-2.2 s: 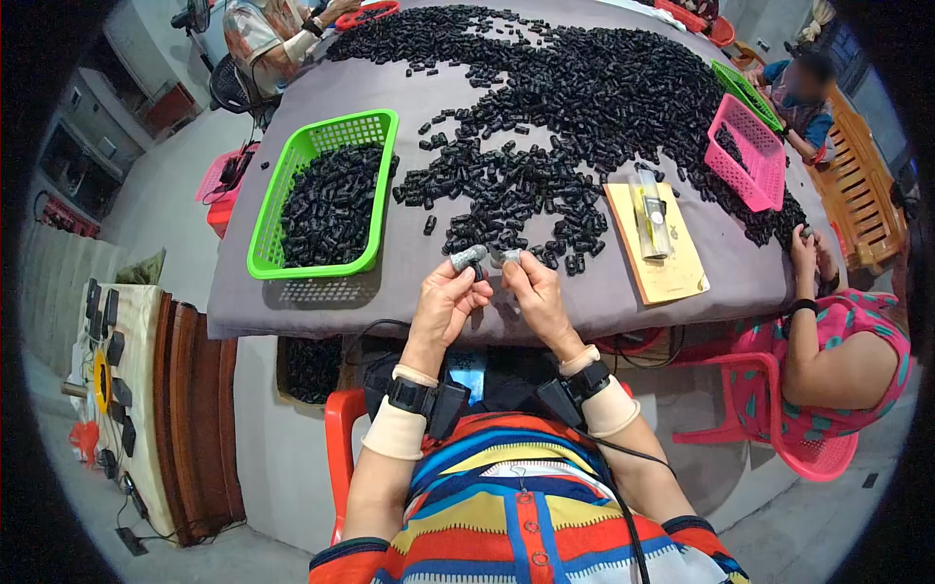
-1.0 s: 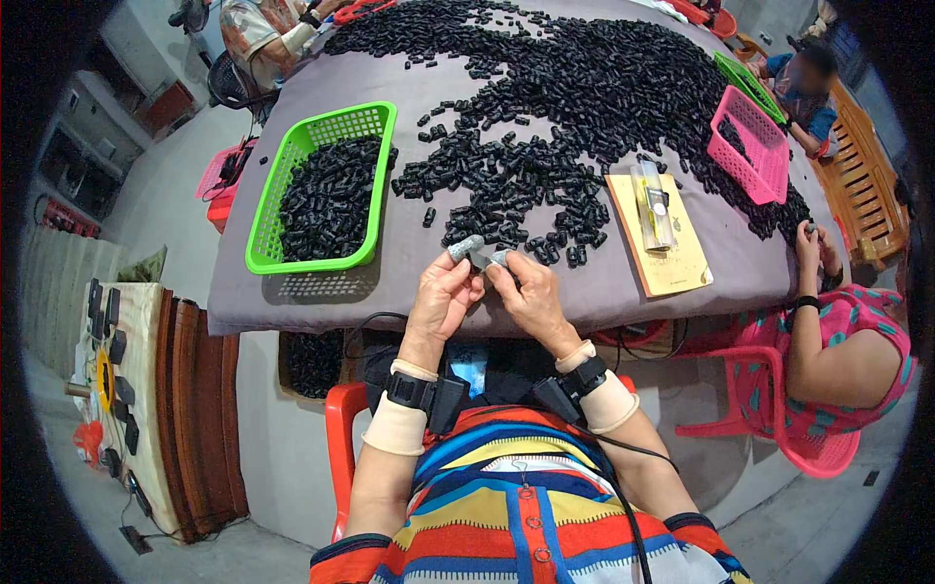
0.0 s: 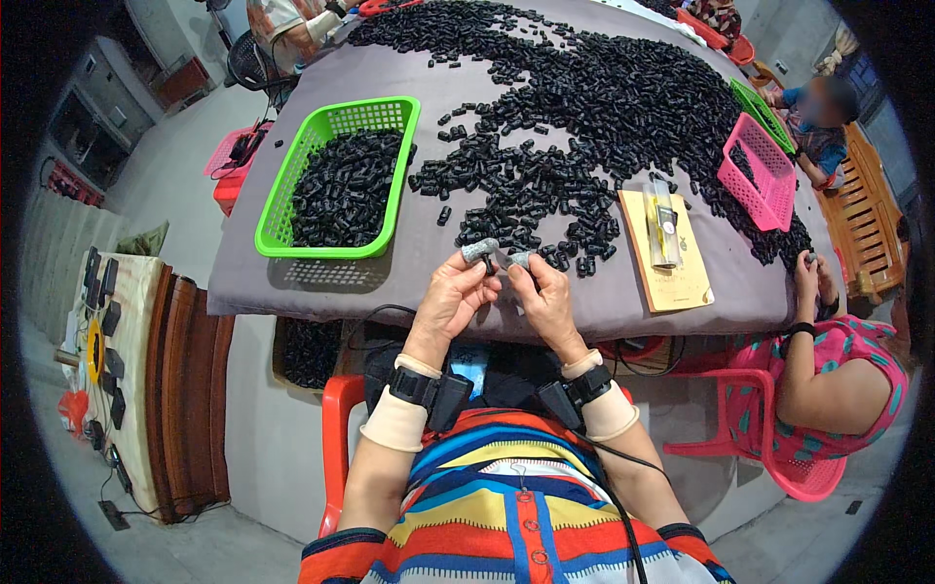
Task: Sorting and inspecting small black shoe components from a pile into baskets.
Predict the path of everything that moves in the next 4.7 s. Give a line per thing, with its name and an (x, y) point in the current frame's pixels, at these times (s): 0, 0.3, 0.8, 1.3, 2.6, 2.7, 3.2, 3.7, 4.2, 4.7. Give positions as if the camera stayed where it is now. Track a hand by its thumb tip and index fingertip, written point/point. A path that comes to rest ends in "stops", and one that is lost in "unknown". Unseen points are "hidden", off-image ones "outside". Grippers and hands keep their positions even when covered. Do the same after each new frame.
small metal trimming blade: (503, 260) (495, 269) (489, 271) (486, 270) (485, 272) (486, 273) (484, 271) (486, 271) (519, 259) (514, 256)
left hand: (482, 263)/(490, 249) (481, 262)/(488, 247) (479, 264)/(487, 245) (480, 262)/(489, 247) (483, 268)/(491, 249) (483, 268)/(491, 249) (483, 265)/(492, 249) (484, 262)/(492, 252) (459, 237)/(460, 222) (454, 224)/(461, 216)

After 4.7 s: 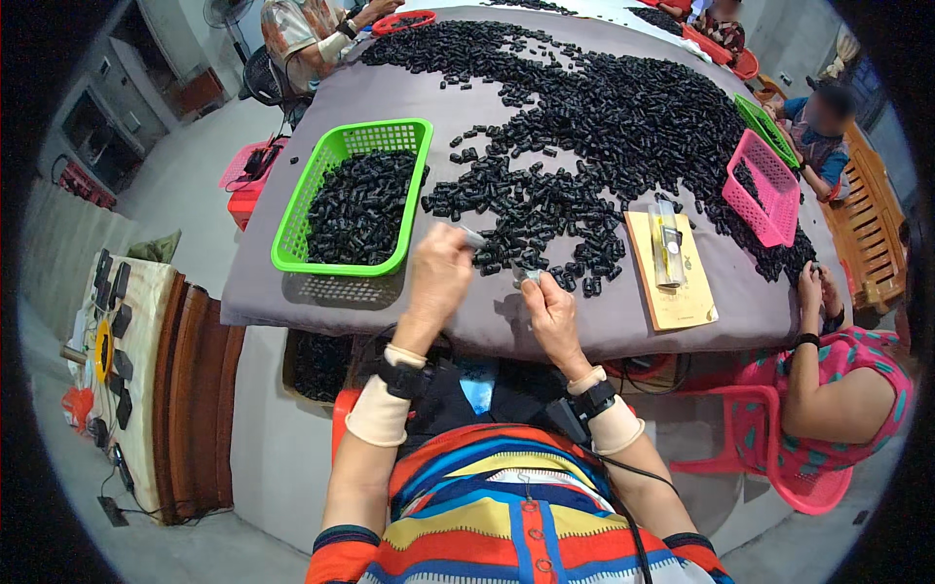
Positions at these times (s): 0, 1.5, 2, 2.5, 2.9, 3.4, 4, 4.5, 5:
small metal trimming blade: (522, 277) (522, 277) (515, 276) (497, 289) (496, 288) (506, 281) (499, 289) stops
left hand: (463, 246)/(470, 238) (508, 285)/(505, 266) (493, 274)/(496, 259) (484, 275)/(492, 262) stops
right hand: (526, 283)/(533, 295) (526, 285)/(532, 297) (524, 284)/(527, 298) (509, 297)/(518, 301) (510, 295)/(515, 298) (515, 290)/(526, 299) (510, 296)/(522, 303) stops

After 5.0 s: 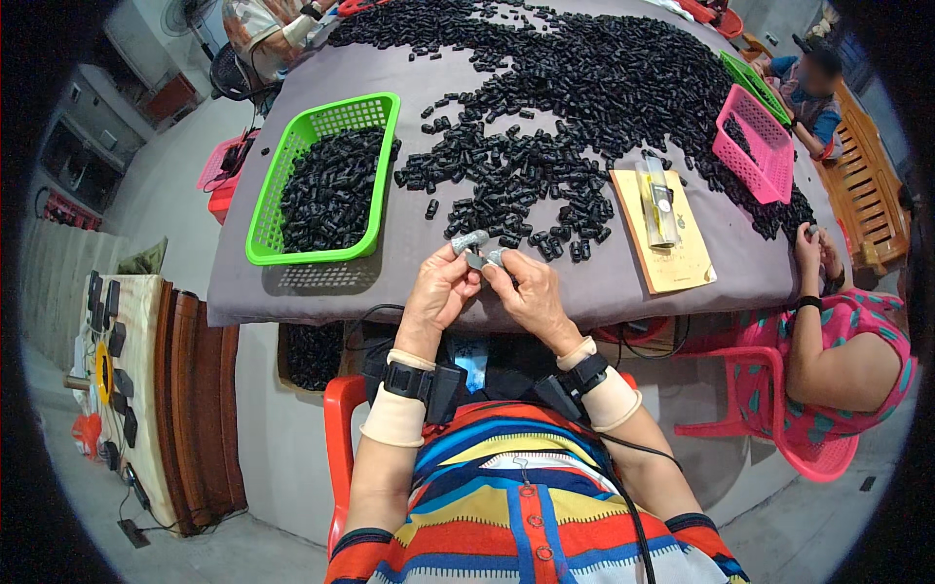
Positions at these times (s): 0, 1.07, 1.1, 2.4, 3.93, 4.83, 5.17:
small metal trimming blade: (476, 261) (474, 257) (474, 258) (475, 259) (498, 249) (490, 249) (477, 260)

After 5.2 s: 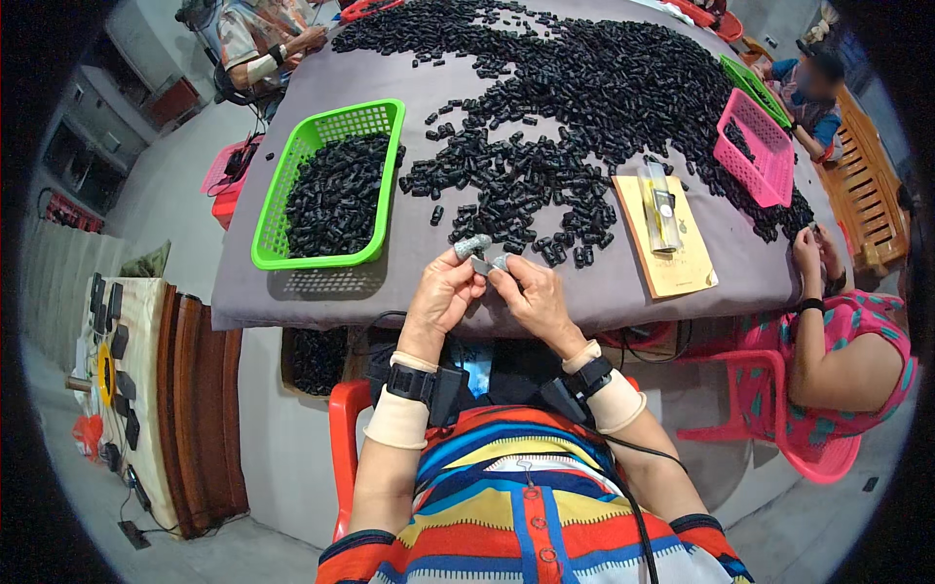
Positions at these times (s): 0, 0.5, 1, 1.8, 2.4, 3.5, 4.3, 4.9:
small metal trimming blade: (482, 266) (482, 266) (479, 266) (477, 265) (477, 263) (477, 266) (503, 255) (502, 253)
left hand: (473, 257)/(480, 242) (474, 261)/(481, 242) (474, 260)/(481, 245) (476, 264)/(482, 247) (477, 259)/(483, 247) (474, 260)/(480, 248) (477, 260)/(481, 247) (436, 214)/(435, 198)

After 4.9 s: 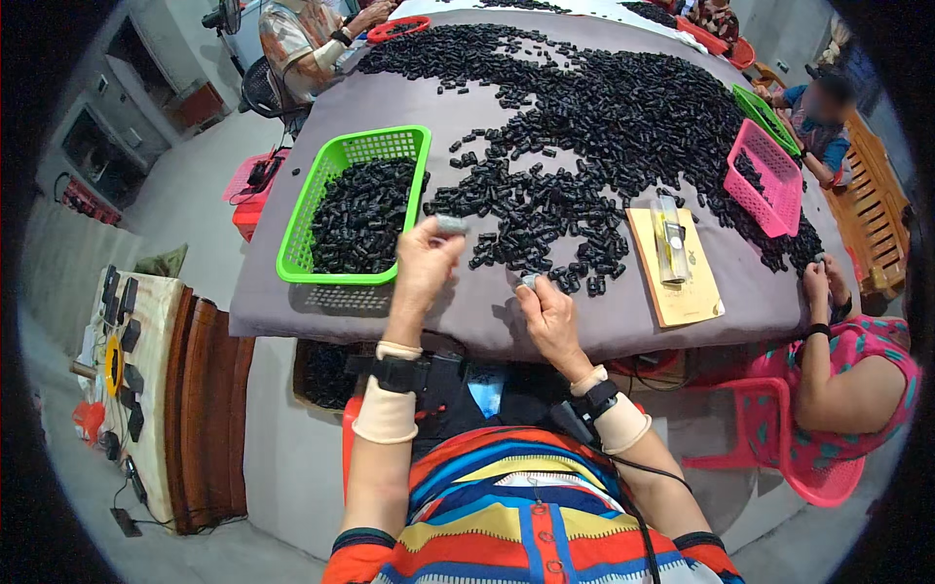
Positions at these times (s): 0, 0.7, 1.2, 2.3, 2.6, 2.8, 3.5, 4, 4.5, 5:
small metal trimming blade: (519, 282) (530, 278) (531, 279) (497, 290) (497, 287) (508, 284) (510, 280) (507, 285) (497, 292) (500, 289)
small black plastic component: hidden (512, 286) (517, 285) (495, 280) (496, 277) (496, 285) stops
left hand: (457, 242)/(457, 227) (510, 299)/(509, 279) (506, 287)/(509, 276) (489, 282)/(498, 270) stops

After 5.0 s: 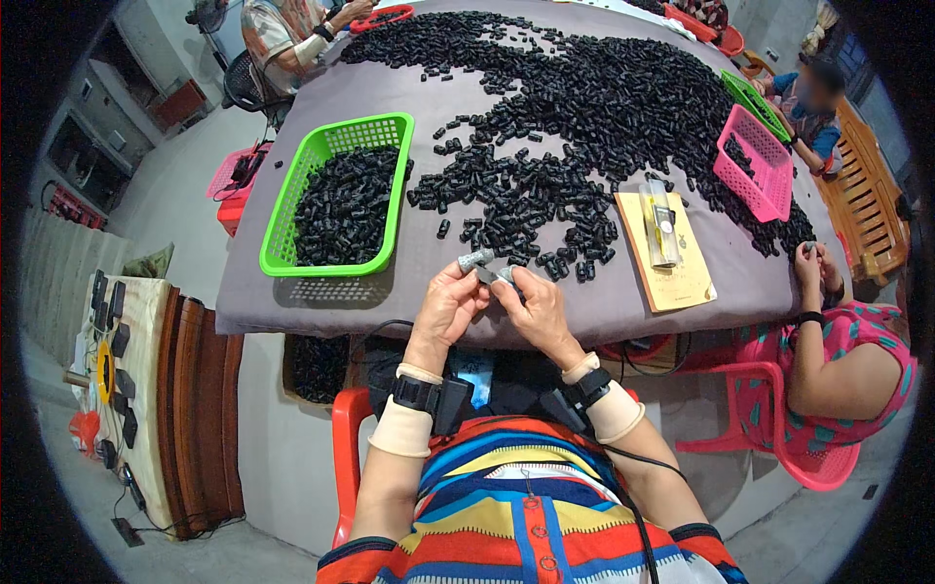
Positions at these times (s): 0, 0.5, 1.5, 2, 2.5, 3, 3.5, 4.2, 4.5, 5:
small metal trimming blade: (488, 274) (497, 267) (507, 263) (506, 261) (505, 264) (506, 262) (482, 277) (481, 275) (482, 275) (493, 267)

